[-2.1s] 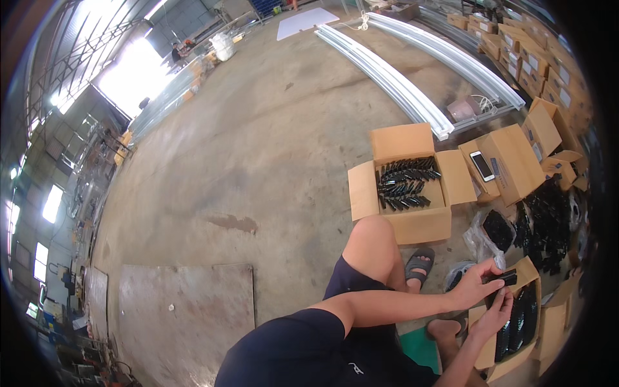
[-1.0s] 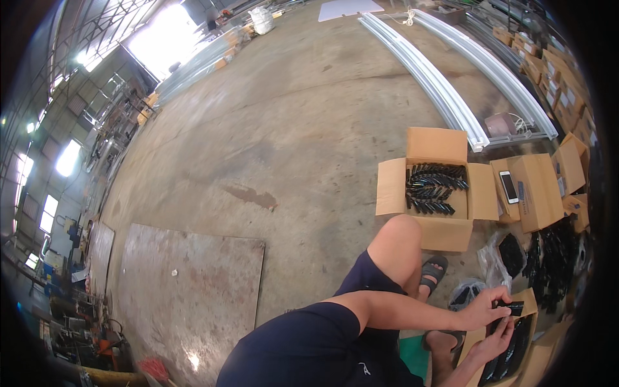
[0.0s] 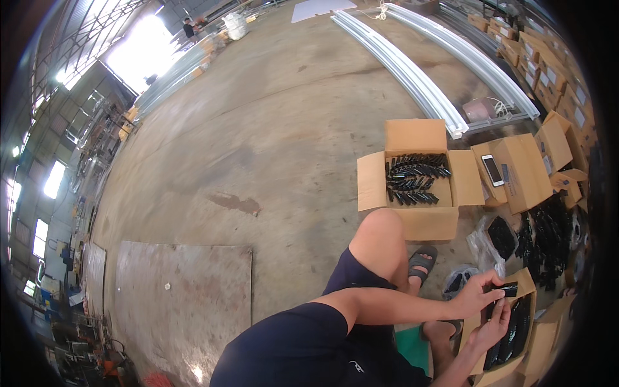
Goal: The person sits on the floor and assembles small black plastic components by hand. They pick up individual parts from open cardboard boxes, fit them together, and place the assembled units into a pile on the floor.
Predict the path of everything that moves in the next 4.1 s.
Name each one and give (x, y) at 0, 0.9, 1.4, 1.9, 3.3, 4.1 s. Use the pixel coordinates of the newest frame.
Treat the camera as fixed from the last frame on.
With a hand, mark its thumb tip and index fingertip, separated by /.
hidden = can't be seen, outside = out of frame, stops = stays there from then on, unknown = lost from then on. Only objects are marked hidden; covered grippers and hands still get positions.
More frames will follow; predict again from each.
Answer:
black L-shaped pipe connector: (499, 293) (495, 289) (495, 285) (493, 279) (492, 281) (495, 285)
left hand: (500, 293)/(499, 288) (493, 282)/(493, 278) (491, 280)/(491, 276) (486, 274)/(488, 271) (487, 277)/(487, 274) (485, 278)/(486, 277)
right hand: (503, 303)/(501, 297) (496, 296)/(497, 295) (494, 293)/(494, 292) (491, 289)/(491, 286) (490, 288)/(488, 286) (495, 300)/(493, 300)

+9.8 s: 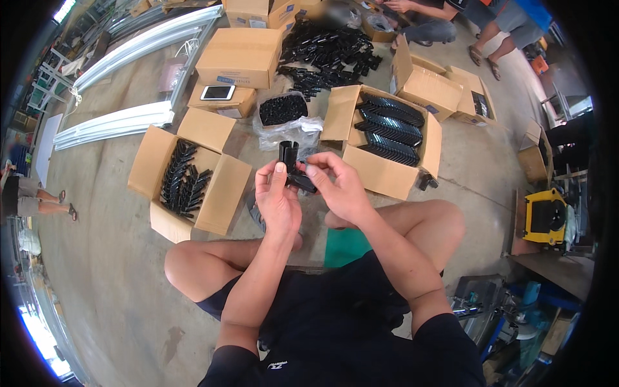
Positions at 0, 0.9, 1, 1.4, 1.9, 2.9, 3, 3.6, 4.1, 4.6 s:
black L-shaped pipe connector: (291, 166) (306, 162) (306, 164) (306, 161) (312, 165) (312, 161) (314, 163) (307, 162) stops
left hand: (279, 167)/(277, 163) (297, 171)/(292, 159) (298, 172)/(294, 161) (298, 167)/(294, 156) (305, 167)/(302, 155) (306, 159)/(303, 151) (307, 162)/(305, 153) (302, 165)/(299, 155) (303, 169)/(299, 158) unknown
right hand: (308, 171)/(306, 163) (313, 173)/(314, 170) (314, 173)/(316, 172) (314, 168)/(317, 170) (322, 156)/(319, 161) (324, 164)/(325, 159) (325, 164)/(326, 161) (317, 168)/(318, 165) (321, 168)/(314, 165) (314, 174)/(315, 168)

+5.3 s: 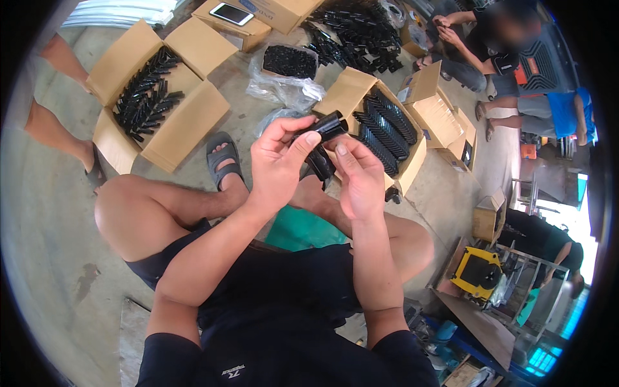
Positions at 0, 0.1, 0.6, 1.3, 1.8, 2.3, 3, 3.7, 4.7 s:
black L-shaped pipe connector: (320, 137) (316, 135) (321, 144) (310, 153) (293, 151) (300, 149) (296, 144) (384, 141) hidden
left hand: (313, 137)/(313, 121) (307, 132)/(307, 119) (316, 146)/(315, 130) (298, 144)/(293, 126) (280, 156)/(282, 134) (286, 156)/(286, 134) (284, 152)/(284, 129) (292, 142)/(300, 128) (276, 107)/(284, 113)
right hand: (339, 148)/(332, 143) (333, 150)/(330, 143) (329, 151)/(328, 149) (306, 167)/(315, 145) (311, 162)/(313, 150) (307, 161)/(313, 159) (306, 159)/(311, 155) (388, 168)/(389, 151) (418, 123)/(417, 120)

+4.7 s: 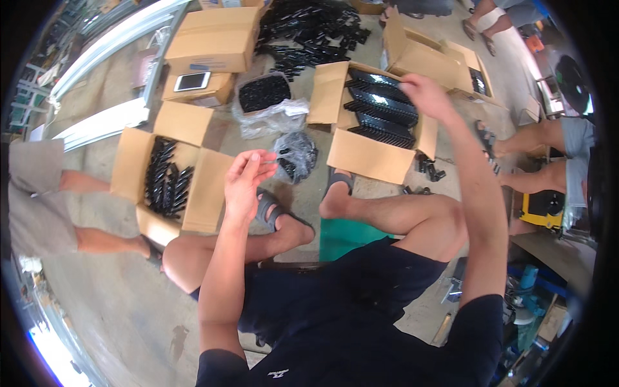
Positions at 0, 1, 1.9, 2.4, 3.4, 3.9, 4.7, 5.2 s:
black connector half shell: hidden hidden (217, 179) (300, 204) (297, 207) (301, 210) (299, 210) (288, 207)
black connector half shell: hidden hidden (321, 181) (316, 194) (302, 208) (305, 212) (302, 211) (292, 208)
left hand: (255, 153)/(266, 153) (206, 154)/(205, 155) (219, 172)/(222, 164) (301, 205)/(305, 184) (293, 205)/(300, 202) (298, 209)/(303, 207) (297, 211)/(300, 199) (287, 210)/(290, 195)
right hand: (403, 86)/(403, 83) (373, 77)/(366, 76) (330, 184)/(326, 179) (333, 210)/(326, 203) (313, 221)/(308, 209) (314, 221)/(307, 213) (313, 225)/(305, 214) (303, 222)/(295, 212)

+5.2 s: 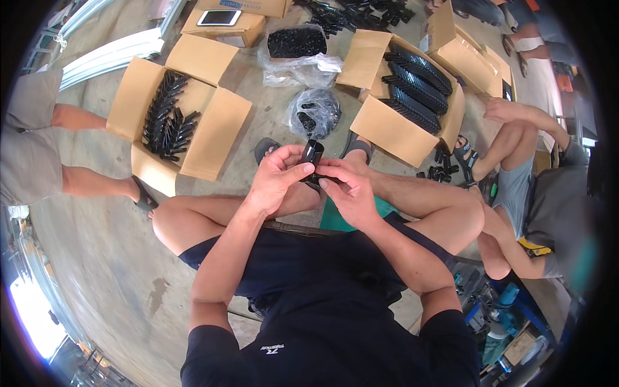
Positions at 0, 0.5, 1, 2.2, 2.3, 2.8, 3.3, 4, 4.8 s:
black connector half shell: (310, 164) (304, 153) (270, 140) (293, 125) (296, 133) (308, 167) (316, 166) (314, 166) (278, 157)
black connector half shell: (314, 165) (307, 156) (273, 138) (295, 122) (297, 130) (310, 165) (319, 164) (317, 166) (281, 158)
left hand: (310, 166)/(315, 150) (302, 153)/(306, 141) (281, 144)/(272, 133) (298, 138)/(273, 100) (304, 144)/(276, 99) (314, 173)/(298, 93) (331, 173)/(342, 117) (325, 151)/(333, 128) (268, 147)/(273, 137)
right hand: (322, 183)/(316, 171) (323, 169)/(316, 156) (310, 67)/(311, 66) (315, 106)/(306, 102) (310, 121)/(302, 115) (314, 148)/(306, 143) (319, 141)/(321, 141) (332, 152)/(318, 146) (317, 149)/(312, 133)

